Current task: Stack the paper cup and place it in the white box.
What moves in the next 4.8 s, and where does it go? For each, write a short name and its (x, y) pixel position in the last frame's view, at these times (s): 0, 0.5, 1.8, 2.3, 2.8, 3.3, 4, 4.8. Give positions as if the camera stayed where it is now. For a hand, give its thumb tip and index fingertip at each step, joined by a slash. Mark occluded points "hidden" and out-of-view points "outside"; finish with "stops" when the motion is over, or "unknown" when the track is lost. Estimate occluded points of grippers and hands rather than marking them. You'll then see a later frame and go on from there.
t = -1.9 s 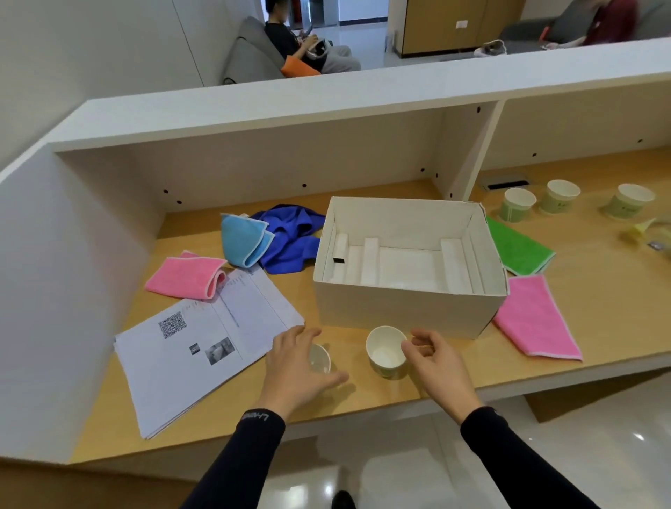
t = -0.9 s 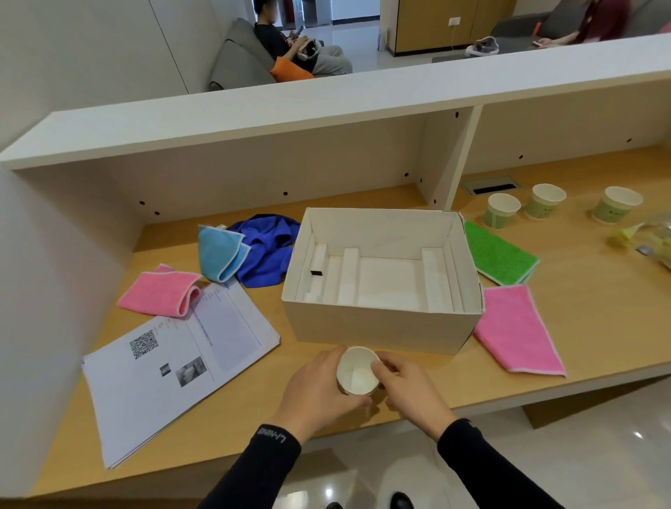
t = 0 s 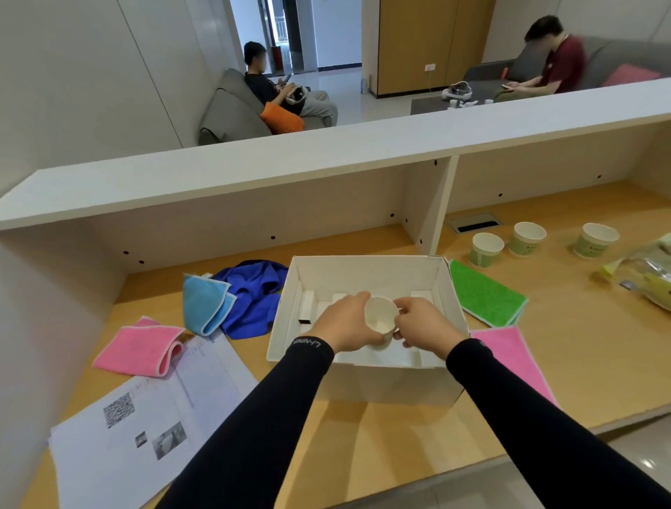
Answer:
white paper cup: (381, 318) (376, 346) (367, 347) stops
white paper cup: (381, 332) (376, 355) (371, 356) stops
white paper cup: (485, 249) (485, 249) (485, 249) (487, 246) (488, 248) (498, 240) (526, 233) (547, 239)
white paper cup: (526, 238) (526, 238) (526, 238) (526, 238) (526, 238) (521, 234) (552, 203) (549, 227)
left hand: (389, 336)/(369, 289) (379, 360)/(365, 326) (516, 245)/(513, 246) (508, 249)/(477, 235) (512, 249)/(499, 249) (529, 236)/(496, 224) (561, 234)/(521, 207) (576, 230)/(534, 203)
right hand: (402, 319)/(387, 307) (394, 346)/(383, 347) (569, 259)/(559, 252) (562, 257)/(551, 255) (548, 244)/(539, 242) (524, 241)/(521, 212) (557, 198)/(551, 174) (580, 204)/(586, 183)

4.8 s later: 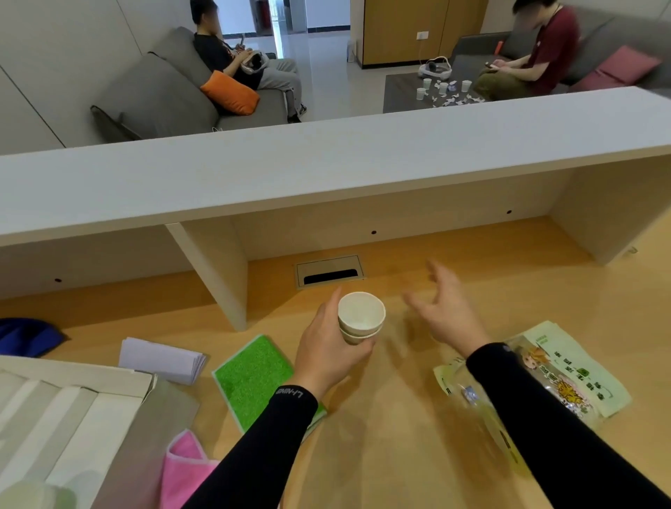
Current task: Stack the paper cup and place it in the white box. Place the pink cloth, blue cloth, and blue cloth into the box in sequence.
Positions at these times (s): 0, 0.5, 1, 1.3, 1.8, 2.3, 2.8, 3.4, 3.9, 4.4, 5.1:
white paper cup: (360, 332) (358, 341) (378, 318) (383, 314) (247, 316) outside outside outside stops
white paper cup: (361, 317) (360, 328) (379, 308) (385, 305) (244, 308) outside outside outside stops
white paper cup: (438, 311) (429, 306) (394, 278) (388, 296) (241, 301) outside outside outside stops
left hand: (378, 335)/(342, 282) (376, 349)/(338, 293) (404, 329)/(362, 267) (407, 332)/(369, 265) (277, 330)/(217, 277) outside outside outside outside outside outside
right hand: (399, 291)/(427, 253) (416, 319)/(434, 281) (380, 294)/(395, 235) (379, 315)/(387, 257) (252, 291)/(243, 273) outside outside/(1, 489) outside outside outside outside

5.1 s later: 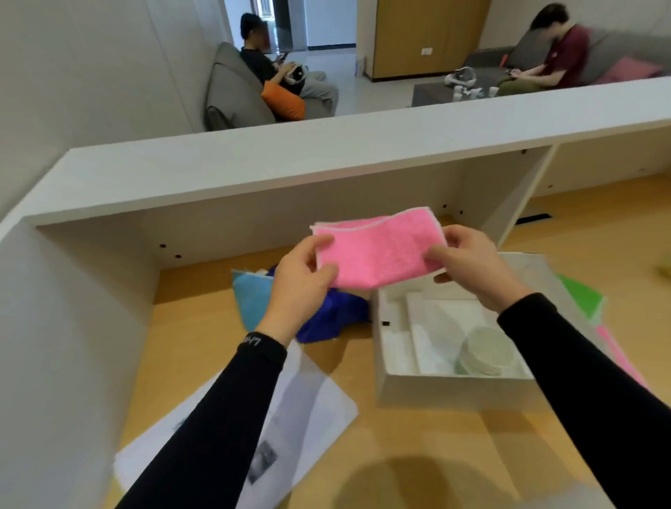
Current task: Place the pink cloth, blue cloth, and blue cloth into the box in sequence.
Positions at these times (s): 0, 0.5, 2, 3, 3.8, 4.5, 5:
folded pink cloth: (377, 249) (476, 301) (449, 308) stops
light blue cloth: (253, 297) (253, 297) (270, 285) (472, 292) (488, 293) stops
dark blue cloth: (330, 310) (330, 310) (330, 310) hidden (307, 292) (302, 280) (409, 235)
left hand: (332, 268)/(336, 235) (439, 306)/(441, 292) (218, 294)/(220, 292) (370, 222)/(373, 221) (266, 285)/(259, 280) (299, 274)/(292, 270) (419, 208)/(398, 217)
right hand: (425, 252)/(420, 241) (520, 311)/(513, 306) (270, 276)/(289, 259) (528, 269)/(502, 250) (305, 248)/(311, 240) (298, 262)/(303, 267) (407, 192)/(412, 206)

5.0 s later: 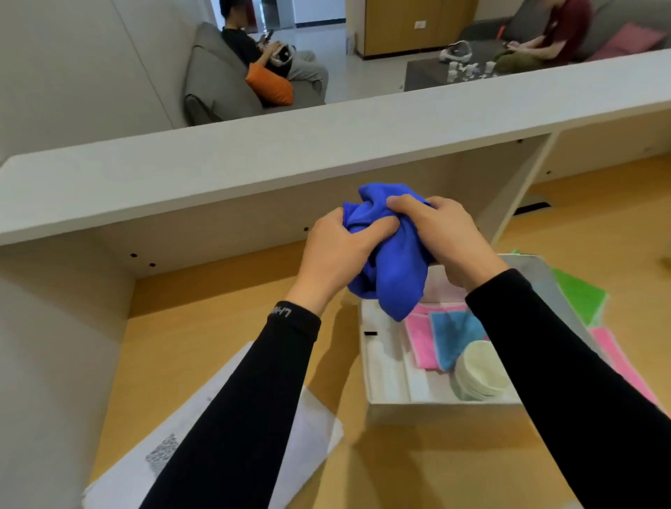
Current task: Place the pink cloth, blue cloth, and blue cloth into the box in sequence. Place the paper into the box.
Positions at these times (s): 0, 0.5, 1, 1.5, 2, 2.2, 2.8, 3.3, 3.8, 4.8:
dark blue cloth: (390, 248) (442, 330) (424, 349) (410, 347) (388, 360) (388, 360) (388, 360) (388, 360) (388, 360) hidden
stack of printed paper: (215, 451) (215, 451) (215, 451) (215, 451) (215, 451) (215, 451) (223, 477) (219, 474) (211, 439) (483, 332)
left hand: (399, 219)/(378, 226) (443, 295)/(423, 306) (398, 306)/(392, 302) (342, 295)/(340, 286) (239, 350)/(239, 343) (156, 413)/(152, 405) outside (123, 506)/(121, 507) (113, 451)/(110, 435) (397, 275)/(399, 277)
right hand: (386, 199)/(394, 213) (437, 289)/(440, 306) (380, 277)/(382, 252) (390, 288)/(403, 292) (303, 284)/(298, 268) (248, 360)/(260, 347) (279, 405)/(298, 396) (277, 399)/(279, 404) (269, 359)/(269, 349) (590, 304)/(582, 297)

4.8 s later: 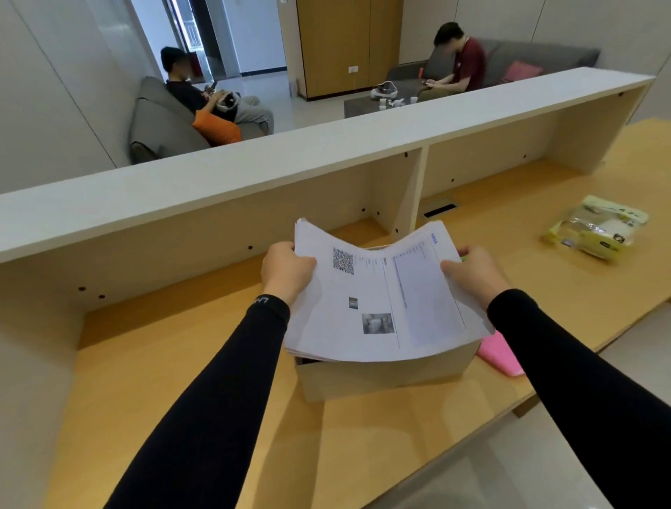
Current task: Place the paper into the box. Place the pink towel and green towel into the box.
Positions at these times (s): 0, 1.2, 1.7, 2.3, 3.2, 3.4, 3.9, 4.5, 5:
stack of printed paper: (377, 297) (369, 314) stops
pink towel with white edging: (501, 353) (501, 353) (501, 353) (495, 330) (433, 254) (396, 298) (383, 310) stops
left hand: (309, 263)/(311, 264) (420, 249)/(419, 246) (534, 265)/(526, 259) (495, 326)/(474, 317) (411, 234)/(401, 218) (367, 275)/(358, 267) (419, 223)/(413, 219) (478, 236)/(466, 233) (438, 255)/(420, 258)
right hand: (447, 264)/(444, 260) (463, 252)/(461, 244) (549, 290)/(544, 284) (520, 320)/(510, 309) (451, 228)/(440, 224) (410, 269)/(404, 269) (444, 234)/(440, 228) (518, 240)/(511, 240) (493, 265)/(495, 271)

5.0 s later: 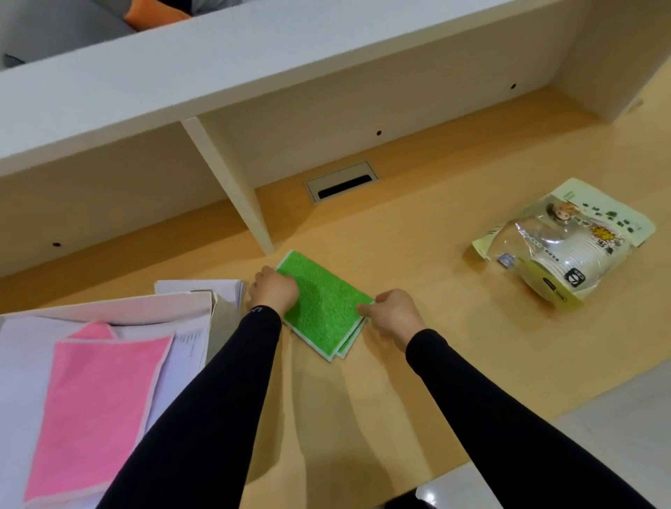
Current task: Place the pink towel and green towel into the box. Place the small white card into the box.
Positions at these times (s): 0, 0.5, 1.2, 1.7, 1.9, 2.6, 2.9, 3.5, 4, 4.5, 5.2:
green towel: (322, 303) (344, 301) (299, 241) (93, 379) (110, 402) (114, 407) stops
small white card: (201, 291) (201, 291) (201, 291) (201, 291) (201, 291) (201, 291) (196, 293) (186, 272) (57, 275) (65, 418) (23, 446)
left hand: (288, 279)/(272, 276) (304, 291)/(289, 283) (228, 230)/(231, 237) outside outside (123, 251)/(123, 260) (157, 272)/(154, 277) (155, 238)/(162, 241) (2, 249)/(8, 230) (23, 386)/(38, 354) (201, 320)/(214, 305)
right hand: (359, 305)/(375, 304) (378, 284)/(382, 278) (350, 214)/(349, 215) (140, 341)/(137, 318) (130, 346)/(133, 329) (213, 246)/(217, 243) (221, 280)/(237, 276) (208, 267)/(214, 263) (110, 252)/(112, 230) (127, 377)/(135, 349) (285, 326)/(286, 310)

